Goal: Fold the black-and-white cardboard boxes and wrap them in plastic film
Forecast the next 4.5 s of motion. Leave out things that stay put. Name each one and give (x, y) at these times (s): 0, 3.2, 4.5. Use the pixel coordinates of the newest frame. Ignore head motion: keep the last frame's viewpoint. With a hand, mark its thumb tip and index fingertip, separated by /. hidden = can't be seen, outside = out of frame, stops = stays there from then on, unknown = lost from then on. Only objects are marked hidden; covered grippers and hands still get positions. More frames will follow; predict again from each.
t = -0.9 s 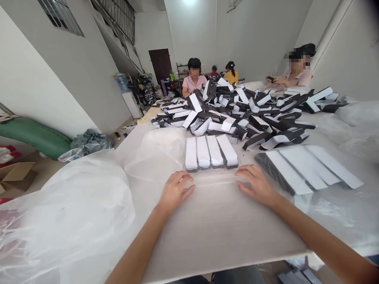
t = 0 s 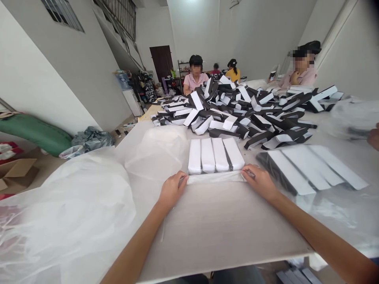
clear plastic bag: (156, 153) (162, 147) (179, 160)
left hand: (186, 178)/(186, 181) (154, 126)/(156, 125) (184, 148)/(182, 155)

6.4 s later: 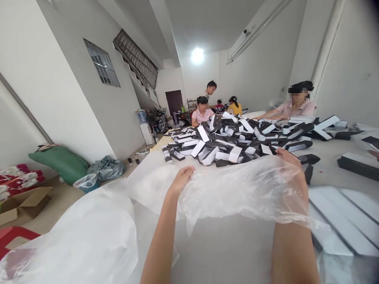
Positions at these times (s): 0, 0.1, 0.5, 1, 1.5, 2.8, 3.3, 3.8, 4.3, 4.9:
clear plastic bag: (240, 192) (240, 194) (226, 187) (207, 179) (214, 185) (205, 181) (203, 182) (210, 188) (200, 180) (207, 180)
left hand: (196, 167)/(195, 172) (195, 169)/(194, 175) (189, 171)/(188, 178) (179, 169)/(177, 175) (180, 174)/(178, 177) (179, 159)/(178, 165) (175, 154)/(175, 158) (177, 156)/(179, 164) (183, 174)/(180, 179) (179, 167)/(188, 168)
right hand: (276, 147)/(276, 154) (273, 151)/(274, 156) (259, 152)/(254, 156) (244, 165)/(245, 167) (254, 158)/(256, 158) (207, 155)/(207, 155) (193, 156)/(193, 145) (199, 162)/(201, 164) (208, 152)/(208, 153) (209, 155)/(207, 144)

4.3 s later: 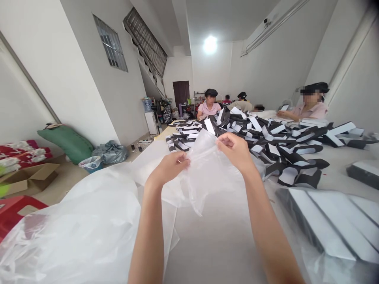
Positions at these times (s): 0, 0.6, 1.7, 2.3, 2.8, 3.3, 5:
clear plastic bag: (207, 170) (217, 170) (238, 158) hidden (233, 174) (232, 213) (238, 232)
left hand: (190, 162)/(187, 166) (189, 154)/(198, 156) (187, 156)/(186, 158) (124, 140)/(142, 143) (166, 144)/(173, 148) (192, 168)/(192, 168) unknown
right hand: (218, 142)/(218, 144) (222, 145)/(220, 134) (282, 126)/(286, 127) unknown

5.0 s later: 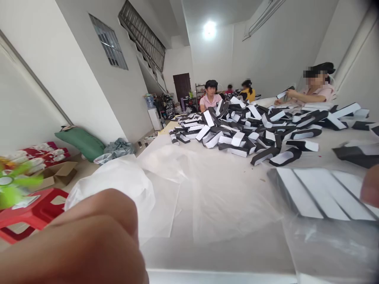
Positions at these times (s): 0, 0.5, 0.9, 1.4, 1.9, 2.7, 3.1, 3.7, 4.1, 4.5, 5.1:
clear plastic bag: (225, 197) (225, 197) (225, 197) (221, 207) (220, 206) (226, 205) stops
black-and-white folded cardboard box: hidden hidden hidden hidden hidden (252, 154) (231, 158) (184, 168) (186, 173) (189, 174) (192, 174)
black-and-white folded cardboard box: hidden hidden hidden hidden hidden hidden hidden hidden (240, 134) (240, 138) (218, 118)

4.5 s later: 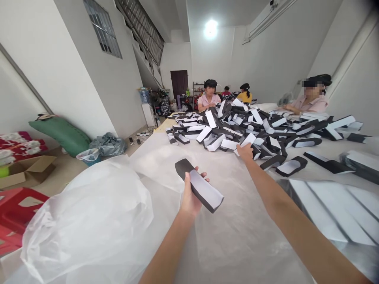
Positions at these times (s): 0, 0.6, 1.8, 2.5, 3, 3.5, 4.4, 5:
black-and-white folded cardboard box: (199, 185) (202, 186) (193, 144) (191, 143) (213, 151) (212, 155) (252, 112) (324, 94)
black-and-white folded cardboard box: (246, 143) (237, 120) (203, 141) (200, 143) (222, 147) (220, 152) (267, 108) (330, 80)
left hand: (187, 170)/(197, 168) (190, 170)/(200, 166) (191, 138)/(202, 137) (186, 137)/(197, 137) (215, 134)/(219, 137) (209, 133)/(219, 139) (234, 148)/(233, 144) (247, 191)/(232, 177)
right hand: (237, 145)/(248, 143) (247, 126)/(236, 122) (205, 143)/(205, 133) (207, 151)/(203, 140) (223, 127)/(227, 116) (223, 129)/(217, 130) (251, 127)/(261, 104) unknown

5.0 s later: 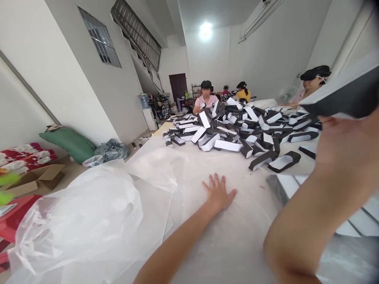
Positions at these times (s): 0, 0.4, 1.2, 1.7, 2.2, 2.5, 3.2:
clear plastic bag: (225, 213) (222, 207) (216, 194) stops
black-and-white folded cardboard box: (286, 90) (362, 60) (257, 171) (259, 234) (249, 203) (235, 186) (224, 165)
black-and-white folded cardboard box: (291, 76) (350, 39) (264, 164) (257, 218) (252, 197) (236, 181) (225, 160)

